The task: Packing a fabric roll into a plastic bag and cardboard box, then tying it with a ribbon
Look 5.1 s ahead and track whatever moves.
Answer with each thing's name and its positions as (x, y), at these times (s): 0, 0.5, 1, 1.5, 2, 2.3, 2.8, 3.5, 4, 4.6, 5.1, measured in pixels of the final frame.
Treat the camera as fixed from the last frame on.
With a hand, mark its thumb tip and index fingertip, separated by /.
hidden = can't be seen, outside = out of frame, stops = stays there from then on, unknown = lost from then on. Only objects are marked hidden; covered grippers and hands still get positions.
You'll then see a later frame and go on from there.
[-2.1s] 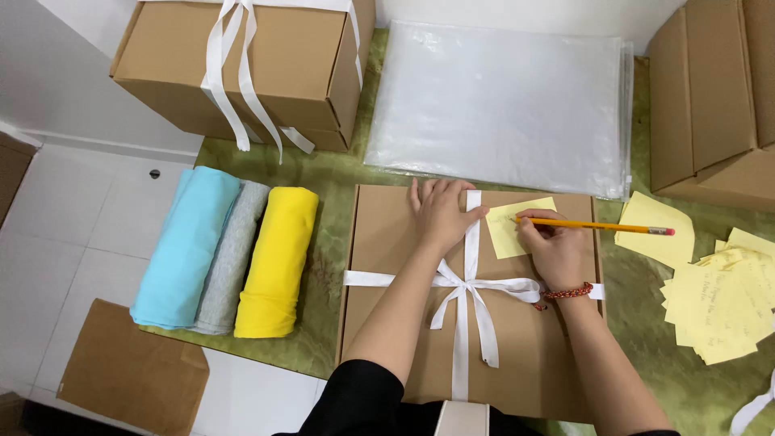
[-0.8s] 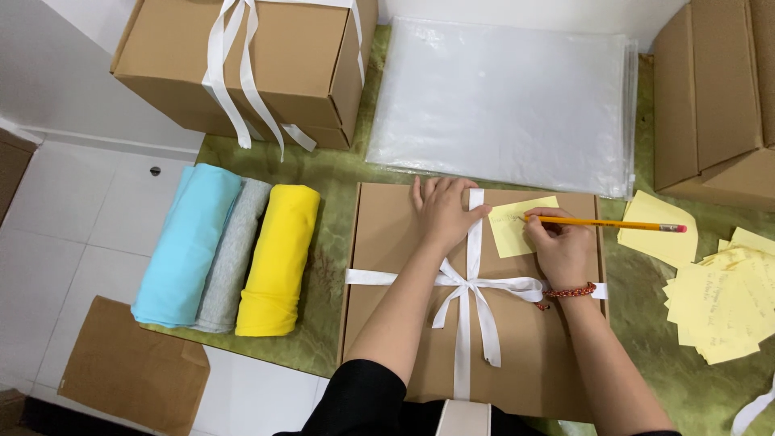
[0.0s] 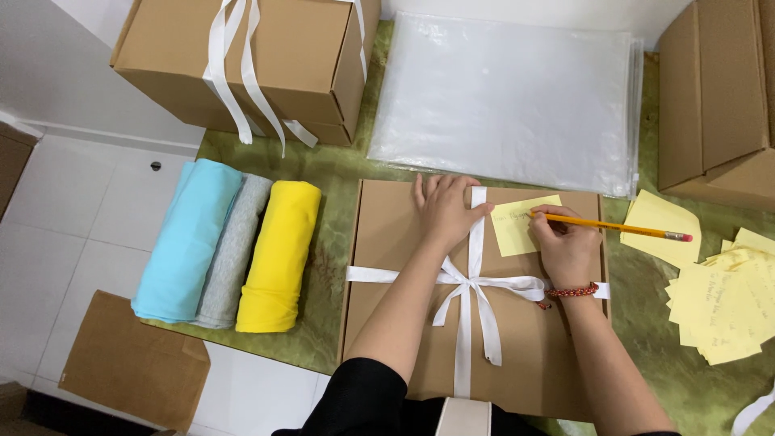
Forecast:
yellow pencil: (610, 225) (609, 227) (615, 226) (619, 224) (627, 223) (627, 224) (626, 228) (635, 229) (638, 232) (635, 232) (657, 238)
right hand: (538, 218)/(535, 213) (536, 217)/(533, 214) (542, 212)/(538, 207) (547, 215)/(544, 210) (556, 215)/(551, 210) (554, 216)/(549, 212) (558, 213)/(553, 208) (564, 215)/(559, 208) (563, 213)/(560, 207) (564, 212)/(561, 205) (583, 201)/(582, 197)

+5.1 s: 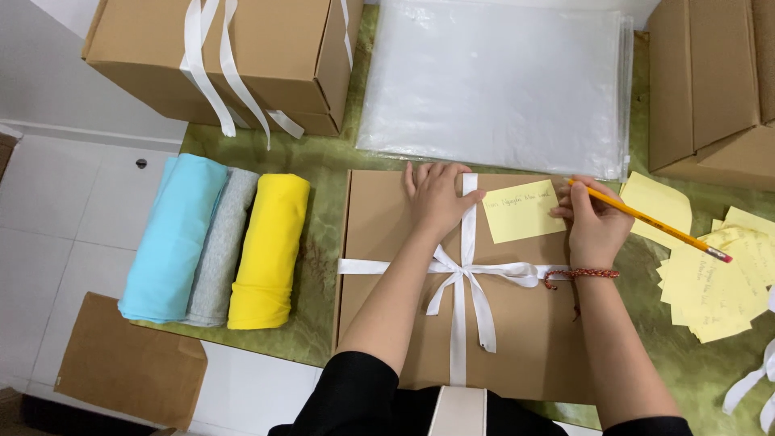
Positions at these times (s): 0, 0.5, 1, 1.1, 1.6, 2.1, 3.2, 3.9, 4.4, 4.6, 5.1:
yellow pencil: (649, 219) (578, 219) (582, 218) (580, 217) (585, 211) (689, 240) (585, 207) (585, 211) (590, 207) (595, 210) (597, 205)
right hand: (575, 185)/(573, 180) (502, 216)/(500, 209) (507, 215)/(502, 209) (510, 216)/(505, 210) (512, 214)/(508, 209) (640, 204)/(645, 201) (519, 213)/(511, 209) (518, 210)/(513, 207) (523, 213)/(516, 210) stops

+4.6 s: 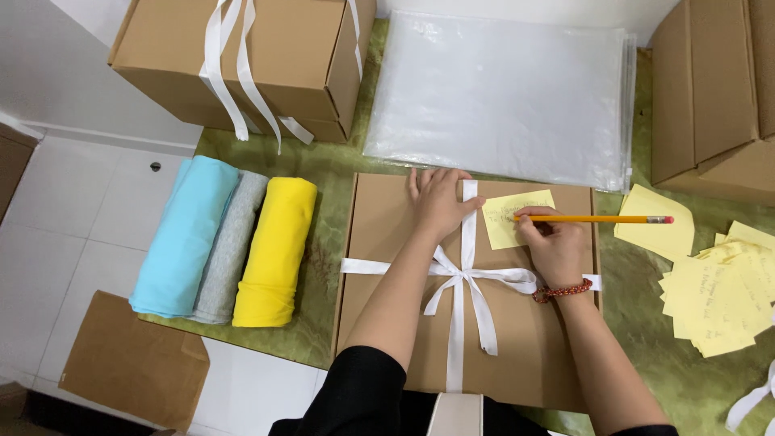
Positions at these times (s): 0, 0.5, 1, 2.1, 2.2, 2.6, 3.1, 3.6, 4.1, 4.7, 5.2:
yellow pencil: (593, 219) (592, 215) (591, 214) (593, 219) (598, 218) (620, 225) (607, 223) (609, 224) (614, 222) (616, 223) (620, 221)
right hand: (523, 219)/(517, 215) (526, 218)/(519, 216) (529, 219)/(524, 217) (531, 213)/(526, 211) (535, 214)/(529, 212) (543, 209)/(544, 204) (537, 220)/(533, 214) (541, 218)/(538, 213) (544, 219)/(541, 214) (550, 217)/(546, 213) (554, 217)/(549, 212)

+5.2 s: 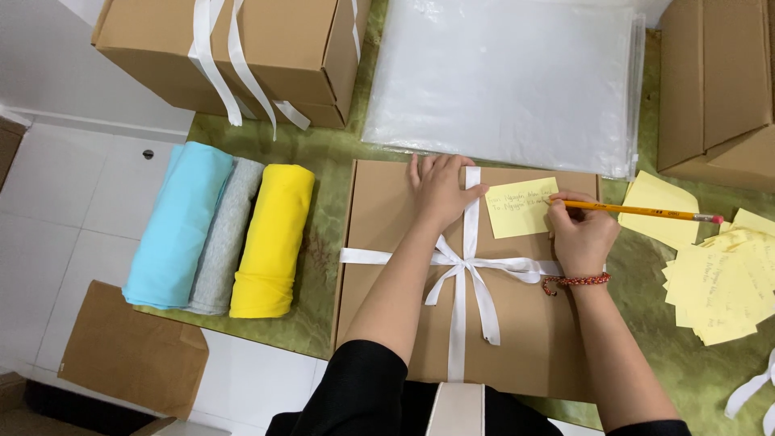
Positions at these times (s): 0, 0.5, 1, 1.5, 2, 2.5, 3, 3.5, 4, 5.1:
yellow pencil: (634, 210) (641, 216) (641, 214) (646, 216) (702, 212) (668, 258) (674, 262) stops
yellow paper note: (523, 207) (523, 207) (523, 207) (523, 207) (523, 207) (477, 177) (424, 195) (446, 223) (453, 228) (457, 232)
left hand: (484, 190)/(471, 169) (484, 190)/(471, 168) (485, 189)/(471, 168) (484, 190)/(470, 168) (492, 187)/(487, 167) (447, 169)/(448, 160) (384, 191)/(389, 189) (408, 210)/(412, 204) stops
right hand: (559, 205)/(555, 200) (564, 202)/(560, 195) (568, 203)/(563, 197) (572, 204)/(568, 198) (639, 208)/(625, 218) (623, 258)/(618, 290) (631, 217)/(616, 243) (553, 207)/(550, 215) (483, 192)/(498, 188) (478, 196)/(502, 189)

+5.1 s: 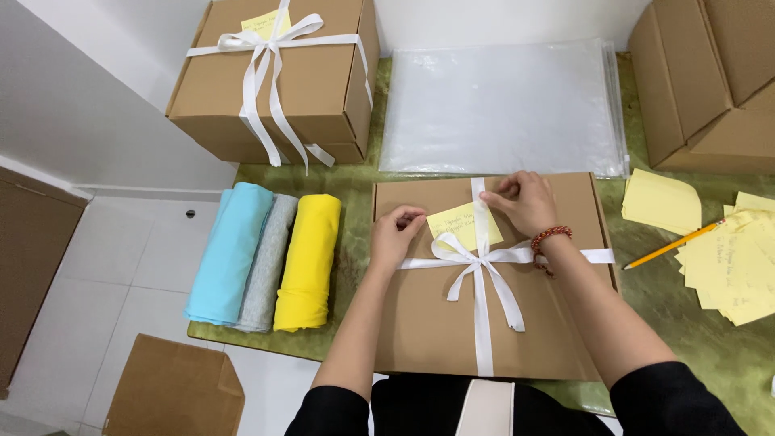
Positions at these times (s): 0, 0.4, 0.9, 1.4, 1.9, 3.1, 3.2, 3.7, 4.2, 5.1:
yellow paper note: (464, 229) outside stops
cardboard box tied with white ribbon: (487, 268) (485, 272) (484, 268) (481, 260) (382, 110) (247, 2) (244, 14) stops
clear plastic zip bag: (501, 107) (501, 107) (501, 107) (501, 107) (501, 107) (501, 107) (501, 107) (501, 107) (496, 117) (498, 142)
left hand: (424, 219)/(424, 212) (404, 255)/(394, 239) (388, 254)/(354, 247) (375, 235)/(357, 244) (179, 206)/(231, 183) (287, 97)/(240, 91) (294, 103)/(253, 100) (426, 201)/(397, 184) (430, 196)/(417, 173) (428, 220)/(418, 209)
right hand: (479, 198)/(500, 191) (588, 229)/(609, 213) (595, 303)/(595, 311) (607, 309)/(594, 307) (547, 114)/(539, 130) (332, 26)/(347, 29) (335, 37)/(343, 36) (519, 182)/(534, 158) (604, 174)/(616, 165) (563, 218)/(567, 223)

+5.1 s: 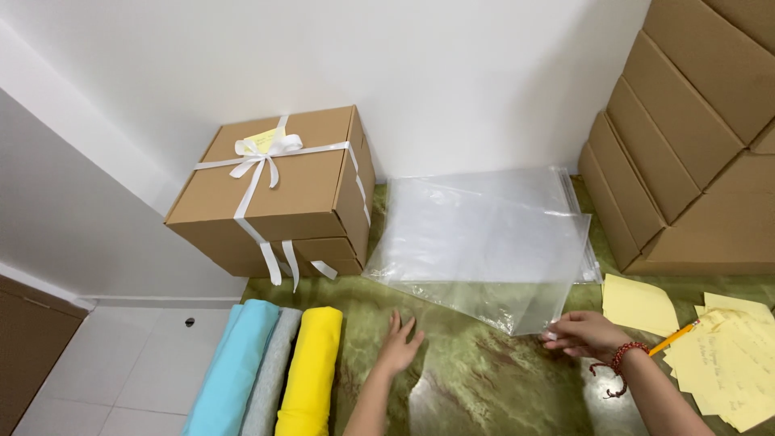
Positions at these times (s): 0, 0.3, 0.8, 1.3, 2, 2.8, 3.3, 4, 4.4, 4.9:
clear plastic zip bag: (482, 252) (480, 259) (484, 281) (534, 292) (499, 276) stops
left hand: (424, 330)/(414, 318) (451, 330)/(456, 350) (479, 351)/(464, 331) (495, 349)/(467, 308) (462, 365)/(458, 365) (466, 367)/(460, 369) (464, 369)/(460, 370) (454, 369)/(434, 351) (459, 384)/(452, 372) (456, 383)/(455, 381)
right hand: (550, 324)/(554, 329) (526, 331)/(527, 334) (556, 314)/(557, 330) (603, 343)/(601, 339) (466, 381)/(467, 378) (466, 379)/(468, 378) (466, 380)/(467, 379) (462, 375)/(463, 377) (491, 361)/(492, 368) (468, 384)/(468, 374)

